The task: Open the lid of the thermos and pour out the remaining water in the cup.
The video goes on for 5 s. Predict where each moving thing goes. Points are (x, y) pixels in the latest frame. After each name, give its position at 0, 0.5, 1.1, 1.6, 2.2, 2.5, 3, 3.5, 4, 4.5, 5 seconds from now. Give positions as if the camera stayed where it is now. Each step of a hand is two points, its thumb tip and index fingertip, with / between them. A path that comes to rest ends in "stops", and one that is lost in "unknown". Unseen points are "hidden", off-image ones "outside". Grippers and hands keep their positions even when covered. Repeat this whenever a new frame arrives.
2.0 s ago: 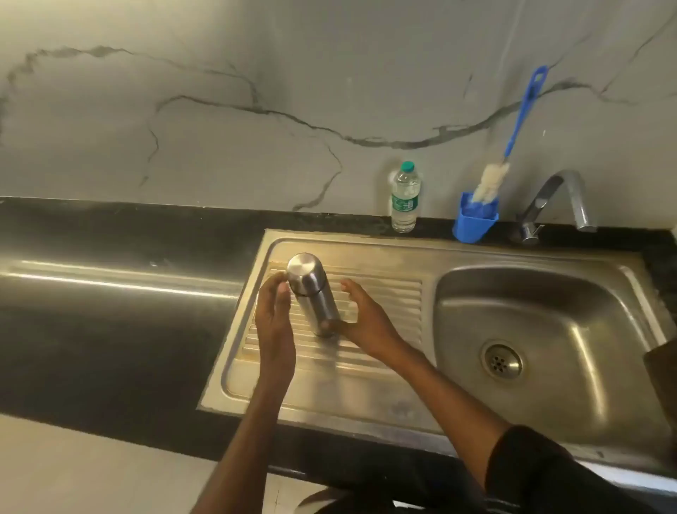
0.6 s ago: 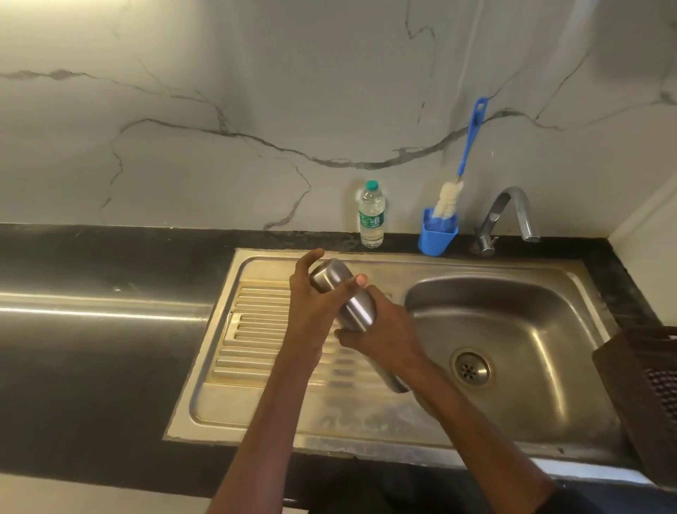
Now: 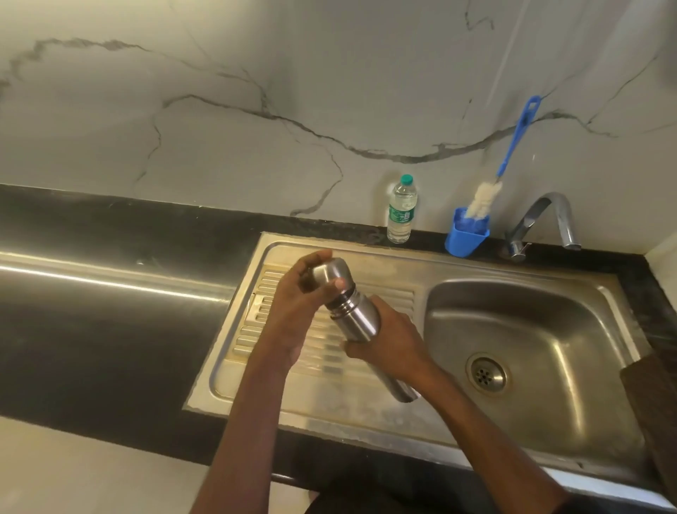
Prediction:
stainless steel thermos body: (377, 348) (358, 353) (377, 352) (441, 344) (417, 354) (402, 347) (431, 312) (470, 336) (539, 390) (530, 382) (546, 332)
steel thermos cap: (332, 276) (282, 311) (282, 316) stops
black thermos stopper: hidden (323, 302) (346, 293) (402, 277) (372, 291) (347, 284) (332, 306) (322, 321) stops
left hand: (343, 285)/(332, 257) (293, 320)/(277, 296) (312, 285)/(310, 276) (435, 282)/(420, 262) (407, 291)/(389, 274) (365, 280)/(352, 266) (331, 335)/(332, 317) (373, 330)/(363, 302) (441, 366)/(416, 318) (438, 366)/(416, 318) (429, 353)/(417, 319)
right hand: (342, 349)/(356, 308) (324, 355)/(341, 316) (344, 350)/(352, 312) (397, 336)/(418, 305) (382, 353)/(396, 315) (371, 355)/(386, 316) (408, 325)/(430, 296) (450, 340)/(466, 312) (495, 369)/(516, 358) (511, 338)/(491, 368) (518, 329)/(502, 326)

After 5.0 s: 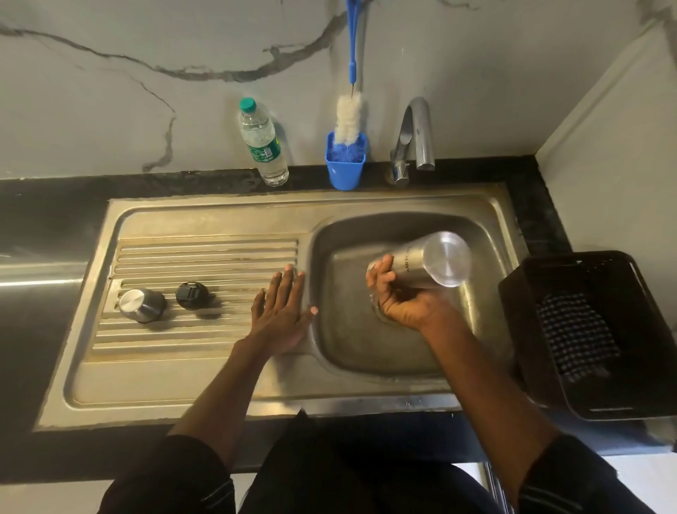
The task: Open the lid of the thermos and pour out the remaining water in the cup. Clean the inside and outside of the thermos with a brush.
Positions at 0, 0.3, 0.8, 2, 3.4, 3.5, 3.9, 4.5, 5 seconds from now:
stainless steel thermos body: (420, 264) (413, 271) (396, 280) (202, 272) (211, 273) stops
blue and white bottle brush: (351, 91) (351, 91) (351, 91) (351, 91) (351, 91) (351, 91) (351, 91) (353, 76) (392, 63)
left hand: (312, 306)/(300, 272) (312, 305)/(299, 272) (312, 302)/(299, 272) (215, 281)/(180, 262) (216, 340)/(199, 322) (256, 324)/(246, 300) (320, 279)/(309, 246) (326, 282)/(298, 241) (325, 281)/(301, 242)
right hand: (395, 266)/(376, 266) (392, 273)/(372, 270) (376, 285)/(355, 282) (264, 306)/(260, 324) (315, 279)/(314, 278) (323, 274)/(320, 269) (347, 191)/(330, 174) (383, 76)/(364, 79) (414, 49)/(406, 51)

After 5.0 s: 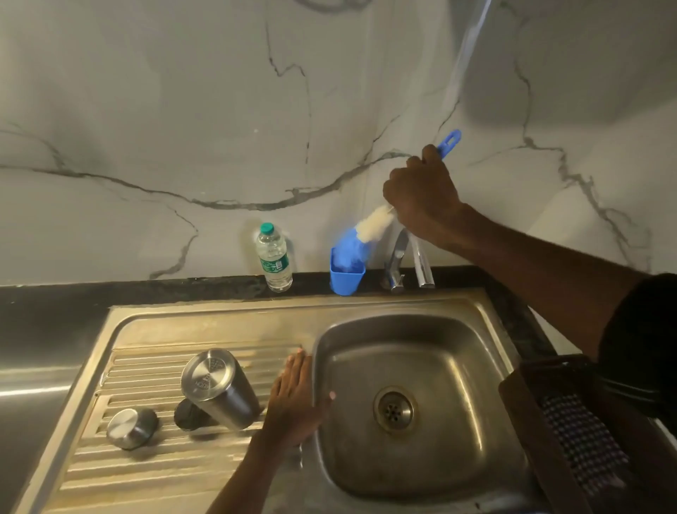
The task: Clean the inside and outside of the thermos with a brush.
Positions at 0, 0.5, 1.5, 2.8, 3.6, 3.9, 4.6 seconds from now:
stainless steel thermos body: (221, 389) (221, 389) (221, 389) (240, 327) (264, 332) (286, 342) (292, 347)
blue and white bottle brush: (394, 207) (464, 321) (436, 455) (432, 399) (404, 392) (377, 390) (352, 386)
left hand: (333, 390)/(308, 348) (315, 433)/(317, 410) (266, 428)/(195, 422) (235, 303)/(240, 319) (268, 314)/(258, 331) (294, 321)/(284, 335) (299, 330)/(289, 339)
right hand: (412, 200)/(406, 201) (484, 335)/(478, 335) (447, 457)/(457, 495) (444, 410)/(440, 411) (425, 404)/(420, 406) (392, 400)/(396, 405) (397, 398)/(398, 417)

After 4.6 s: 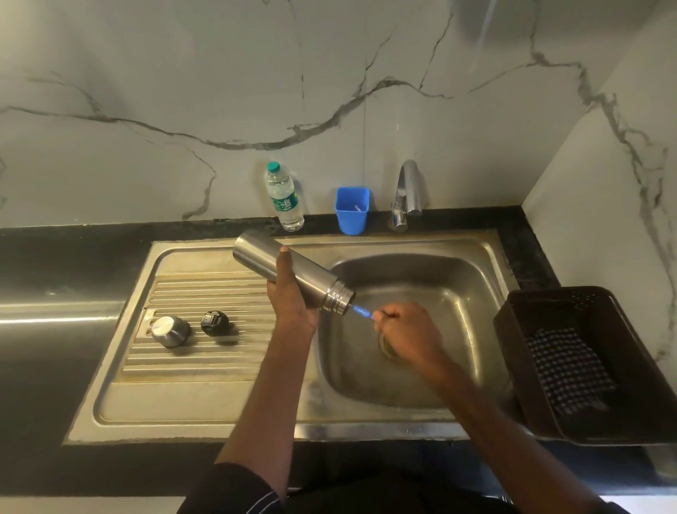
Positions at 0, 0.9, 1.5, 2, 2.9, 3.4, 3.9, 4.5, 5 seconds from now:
stainless steel thermos body: (293, 271) (281, 268) (277, 257) (253, 261) (280, 273) (258, 267) (264, 268) (255, 274) (245, 272)
blue and white bottle brush: (343, 303) (334, 296) (338, 291) (379, 302) (349, 301) (365, 300) (349, 300) (357, 306) (386, 312)
left hand: (294, 251)/(290, 264) (284, 248)/(278, 256) (269, 237)/(271, 248) (257, 244)/(259, 255) (276, 251)/(272, 270) (259, 248)/(260, 263) (265, 250)/(260, 266) (258, 256)/(256, 272) (249, 254)/(248, 270)
right hand: (379, 313)/(379, 328) (365, 312)/(367, 313) (376, 305)/(377, 318) (401, 309)/(407, 324) (372, 312)/(380, 315) (398, 311)/(395, 319) (389, 310)/(391, 328) (380, 318)/(385, 315) (409, 309)/(411, 332)

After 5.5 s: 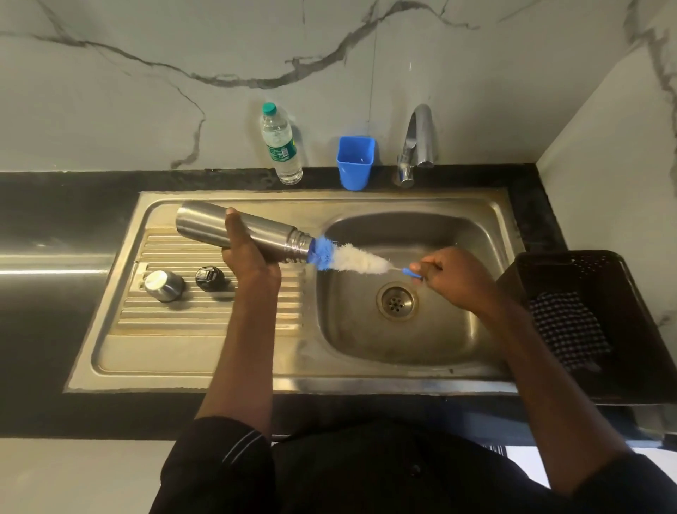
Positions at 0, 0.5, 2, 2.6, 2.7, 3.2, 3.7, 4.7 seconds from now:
stainless steel thermos body: (243, 232) (255, 235) (284, 226) (260, 221) (258, 227) (284, 208) (227, 193) (199, 184)
blue and white bottle brush: (390, 267) (383, 260) (353, 260) (322, 262) (323, 259) (336, 253) (392, 260) (440, 257)
left hand: (246, 212)/(247, 231) (256, 214)/(254, 238) (283, 208)/(278, 222) (261, 206)/(261, 216) (260, 208)/(259, 220) (287, 190)/(287, 197) (234, 170)/(241, 184) (211, 161)/(208, 177)
right hand: (408, 265)/(418, 285) (399, 274)/(406, 266) (365, 268)/(376, 272) (342, 277)/(347, 278) (354, 283)/(353, 278) (357, 271)/(362, 277) (412, 266)/(413, 290) (456, 259)/(459, 279)

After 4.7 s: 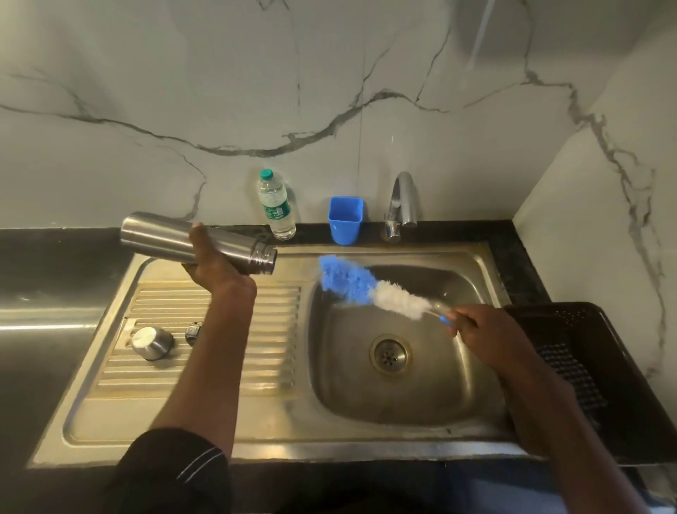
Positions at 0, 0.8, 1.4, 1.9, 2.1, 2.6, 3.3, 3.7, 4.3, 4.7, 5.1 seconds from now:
stainless steel thermos body: (197, 243) (299, 280) (297, 296) (293, 305) (298, 307) (303, 309) (310, 311) (312, 311) (314, 299) (314, 305) (315, 313)
blue and white bottle brush: (428, 309) (375, 301) (382, 323) (384, 307) (389, 306) (383, 342) (399, 305) (396, 309) (405, 298) (382, 291) (366, 343)
left hand: (211, 222)/(206, 235) (274, 275)/(295, 274) (269, 282)/(302, 277) (289, 297)/(307, 293) (280, 300)/(303, 302) unknown
right hand: (445, 312)/(449, 331) (383, 304)/(363, 271) (368, 337)/(357, 299) (373, 305)/(373, 277) (369, 315)/(368, 286) (369, 353)/(359, 317) (378, 306)/(380, 284) (382, 307)/(384, 284) (385, 298)/(389, 275) (367, 287)/(370, 262) (357, 336)/(352, 303)

